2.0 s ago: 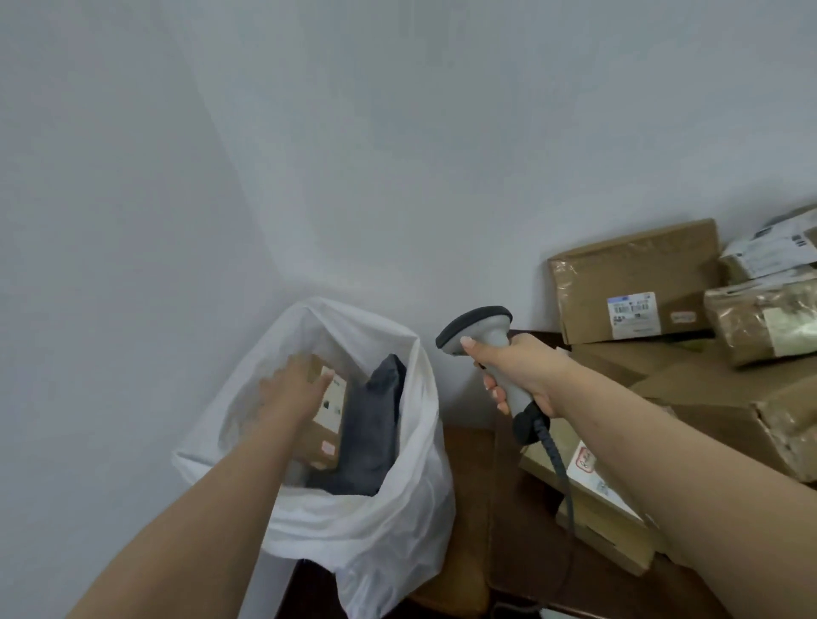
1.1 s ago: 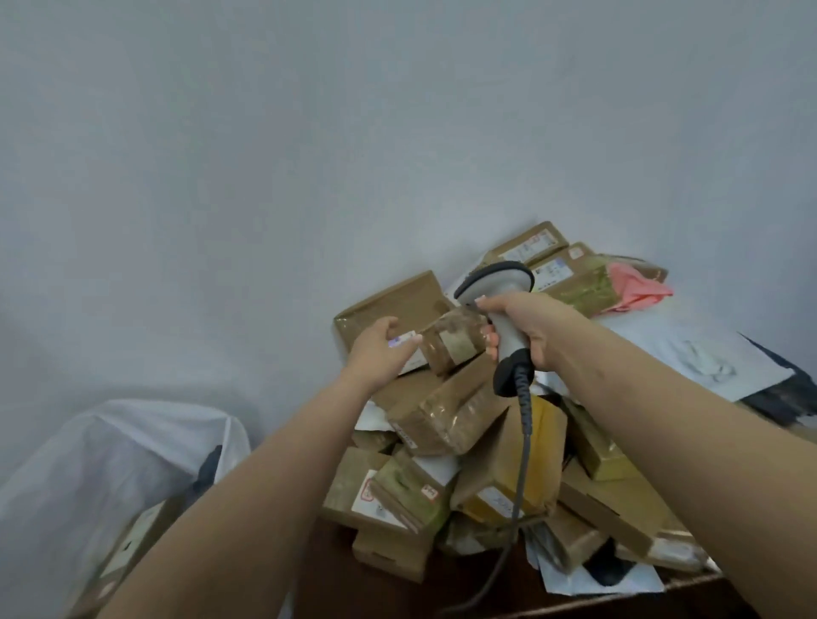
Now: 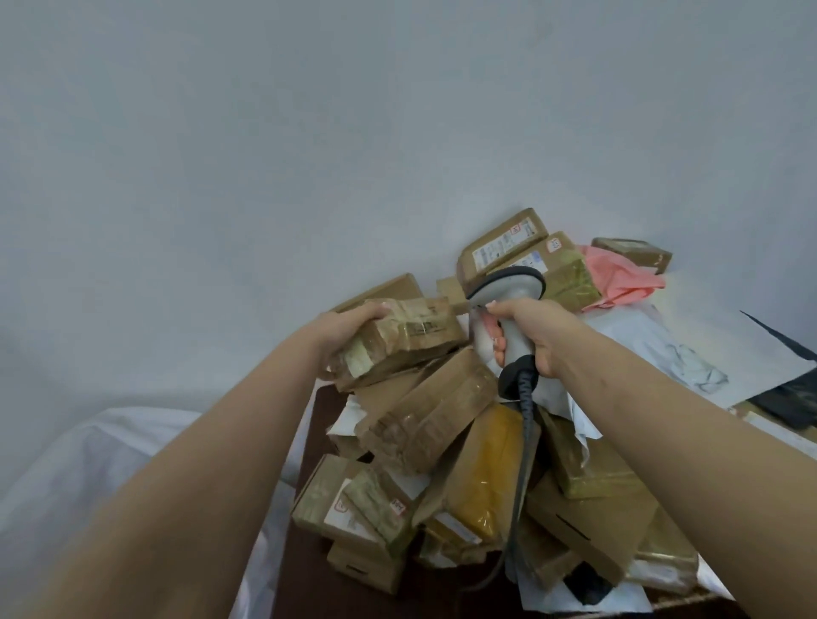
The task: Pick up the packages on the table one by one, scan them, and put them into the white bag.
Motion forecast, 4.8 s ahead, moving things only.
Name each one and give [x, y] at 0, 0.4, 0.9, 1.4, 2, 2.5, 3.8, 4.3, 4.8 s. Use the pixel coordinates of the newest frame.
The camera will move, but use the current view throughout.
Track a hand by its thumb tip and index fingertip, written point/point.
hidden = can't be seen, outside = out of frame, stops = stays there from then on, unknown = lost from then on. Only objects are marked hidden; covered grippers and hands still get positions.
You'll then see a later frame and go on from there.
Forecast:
gray barcode scanner: [511, 316] [480, 334] [386, 349] [230, 371] [156, 387] [143, 401] [171, 435] [297, 391] [488, 375]
worn tape-wrapped box with 010 label: [396, 340] [365, 345] [293, 357] [187, 361] [173, 418] [137, 427] [124, 508] [159, 498] [159, 498]
left hand: [388, 308]/[366, 332] [363, 404]/[304, 330] [288, 443]/[217, 375] [55, 386]/[121, 407] [107, 489]/[103, 472] [83, 491]/[59, 489] [67, 498]/[21, 509] [238, 404]/[218, 390] [414, 479]/[381, 376]
right hand: [482, 312]/[485, 322] [449, 333]/[454, 345] [348, 347]/[354, 361] [156, 366]/[216, 368] [116, 400]/[133, 407] [106, 427]/[129, 430] [132, 450]/[156, 451] [265, 399]/[277, 408] [450, 381]/[460, 393]

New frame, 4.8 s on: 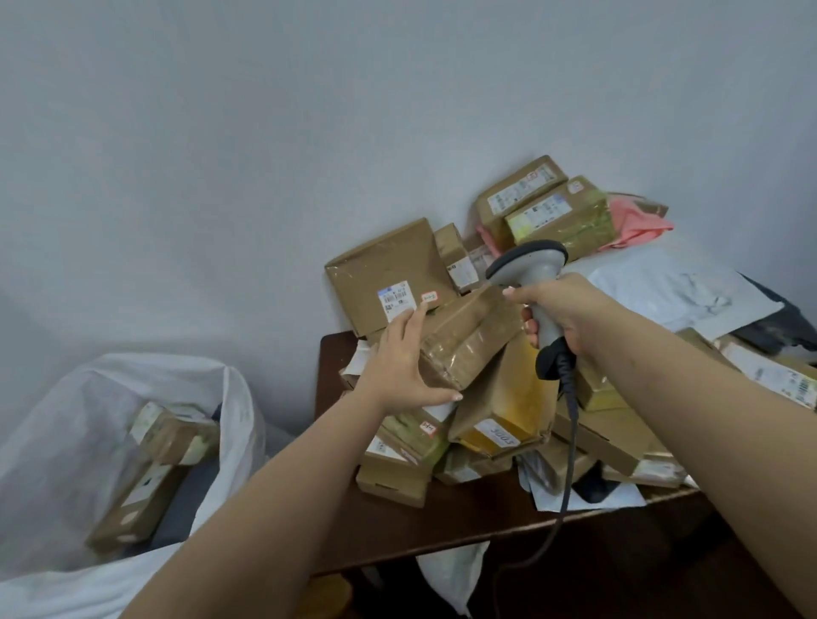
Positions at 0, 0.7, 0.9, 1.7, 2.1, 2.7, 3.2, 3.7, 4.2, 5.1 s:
gray barcode scanner: [540, 290] [507, 257] [462, 265] [274, 337] [250, 342] [269, 329] [254, 339] [248, 382] [246, 426] [265, 383]
large white woven bag: [128, 479] [128, 479] [128, 479] [128, 479] [128, 479] [128, 479] [128, 479] [128, 479] [105, 489] [97, 463]
large brown box with white and yellow label: [462, 338] [378, 267] [347, 296] [226, 359] [223, 367] [231, 369] [82, 433] [155, 487] [177, 510] [230, 480]
left hand: [460, 391]/[423, 302] [350, 301]/[323, 292] [302, 319]/[299, 326] [130, 369]/[122, 356] [116, 375]/[115, 363] [128, 376]/[123, 364] [10, 443]/outside [55, 472]/[46, 465] [59, 484]/[60, 474] [113, 465]/[98, 473]
right hand: [502, 299]/[514, 307] [475, 267]/[487, 274] [429, 274]/[442, 279] [229, 355]/[279, 371] [219, 366]/[279, 379] [238, 357]/[289, 363] [214, 357]/[237, 359] [221, 406]/[242, 409] [226, 450]/[260, 434] [249, 408]/[273, 397]

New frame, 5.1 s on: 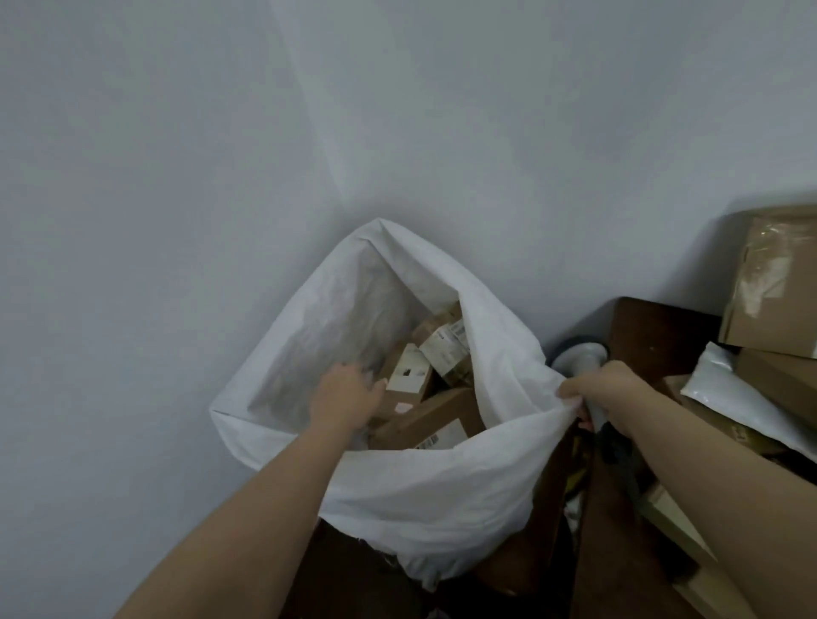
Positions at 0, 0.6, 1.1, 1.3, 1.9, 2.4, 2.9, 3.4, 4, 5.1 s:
gray barcode scanner: [586, 370] [488, 303] [505, 197] [547, 203] [584, 308] [575, 381] [641, 374] [799, 548] hidden hidden
large white woven bag: [396, 402] [411, 400] [375, 339] [383, 325] [392, 365] [381, 381] [382, 395] [347, 422] [418, 441] [418, 441]
left hand: [385, 378]/[365, 372] [314, 311]/[291, 290] [220, 215]/[223, 223] [209, 221]/[216, 225] [422, 386]/[407, 358] [412, 546]/[430, 530] [409, 528]/[428, 508] [570, 458]/[564, 438] outside outside
right hand: [560, 398]/[582, 388] [463, 333]/[514, 303] [485, 220]/[504, 214] [519, 230]/[542, 226] [538, 321]/[573, 340] [543, 408]/[586, 403] [572, 364]/[629, 388] [725, 492]/[726, 529] outside unknown

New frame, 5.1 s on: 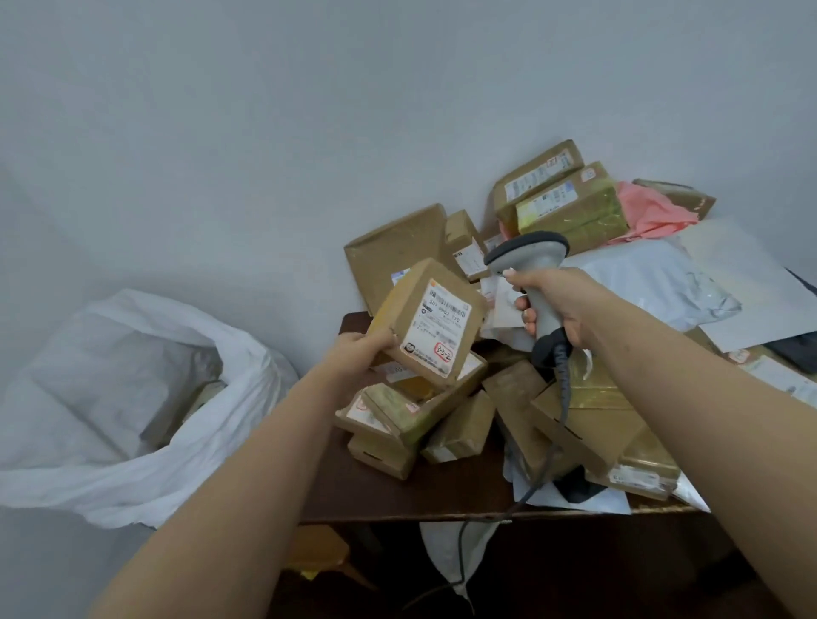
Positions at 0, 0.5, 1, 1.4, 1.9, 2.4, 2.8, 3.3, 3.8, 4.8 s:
gray barcode scanner: [539, 283] [393, 281] [343, 277] [326, 277] [295, 305] [430, 326] [486, 346] [495, 319] [455, 293] [359, 279]
box with amber tape: [428, 322] [308, 315] [280, 323] [266, 328] [142, 347] [191, 369] stops
long box with green tape and 060 label: [428, 398] [428, 398] [428, 398] [428, 398] [428, 398] [428, 398] [425, 380] [404, 367] [375, 320] [288, 354]
left hand: [397, 342]/[396, 349] [281, 358]/[276, 356] [248, 359]/[234, 360] [233, 361]/[214, 364] [116, 356]/[67, 373] [352, 384]/[329, 358] [416, 443]/[378, 369] [381, 432]/[343, 364] [367, 409]/[311, 337] [276, 361]/[262, 358]
right hand: [500, 276]/[511, 290] [358, 286]/[373, 295] [311, 282]/[328, 292] [291, 281]/[308, 292] [259, 299]/[279, 315] [406, 318]/[412, 332] [459, 337]/[466, 354] [459, 316]/[474, 331] [402, 284]/[434, 300] [324, 277]/[340, 292]

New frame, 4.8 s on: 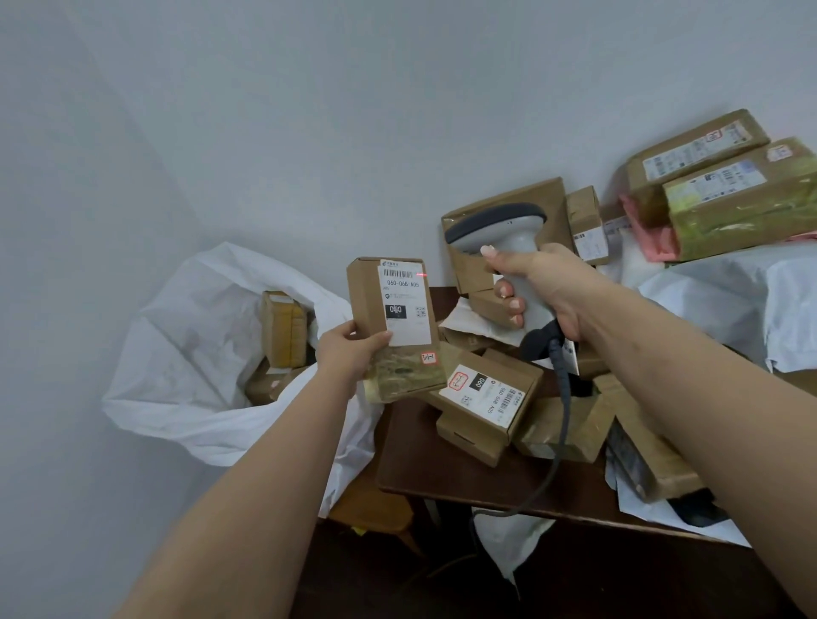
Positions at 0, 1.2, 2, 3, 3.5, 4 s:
gray barcode scanner: [516, 255] [427, 279] [605, 345] [611, 348] [634, 353] [620, 350]
long box with green tape and 060 label: [397, 325] [229, 347] [226, 388] stops
flat brown box with red-bordered sticker: [485, 389] [485, 389] [473, 382] [507, 372] [518, 361] [487, 367]
left hand: [391, 332]/[372, 326] [249, 330]/[224, 338] [482, 403]/[461, 410] [509, 403]/[502, 405] [530, 384]/[518, 389] [478, 385]/[465, 390]
right hand: [478, 249]/[488, 267] [393, 273]/[408, 287] [567, 336]/[576, 347] [576, 343]/[584, 354] [599, 346]/[605, 357] [586, 348]/[593, 360]

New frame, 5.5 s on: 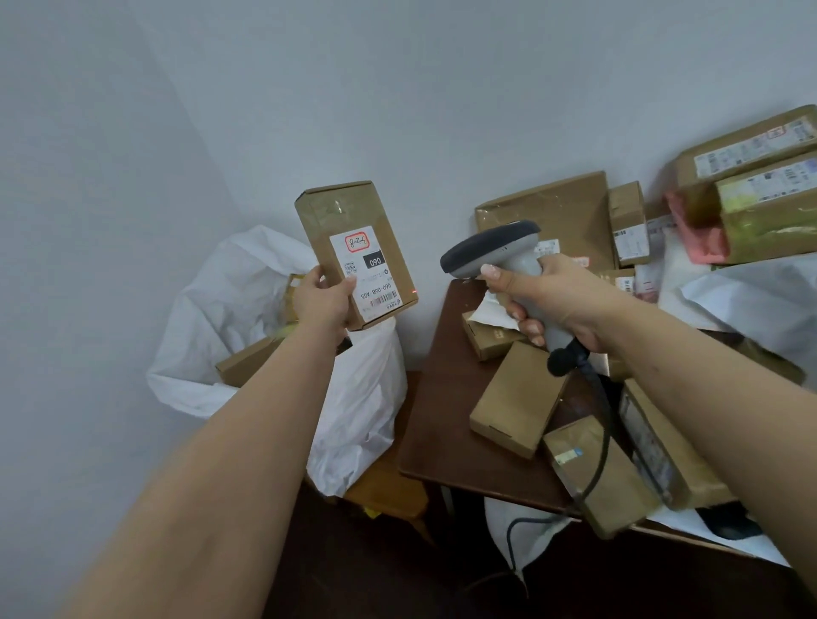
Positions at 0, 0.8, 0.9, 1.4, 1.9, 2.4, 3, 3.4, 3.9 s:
gray barcode scanner: [514, 272] [466, 295] [492, 303] [670, 379] [719, 431] [701, 395] [631, 328] [571, 305] [551, 293]
flat brown box with red-bordered sticker: [357, 254] [287, 342] [302, 351] hidden hidden hidden hidden hidden hidden
small flat box with clear tape: [600, 475] [600, 475] [600, 475] [600, 475] [600, 466] [614, 430] [503, 356] [453, 338] [436, 331]
left hand: [353, 278]/[335, 268] [295, 320]/[281, 318] [322, 317]/[315, 310] [554, 419]/[546, 404] [625, 562]/[606, 461] [610, 463]/[582, 421] [457, 338]/[455, 343] [422, 300]/[417, 302] [405, 294]/[403, 296]
right hand: [477, 266]/[492, 290] [434, 282]/[448, 304] [460, 289]/[473, 310] [632, 377]/[656, 398] [674, 431]/[723, 468] [658, 396]/[694, 417] [594, 337]/[622, 357] [539, 325]/[564, 343] [518, 314]/[545, 333]

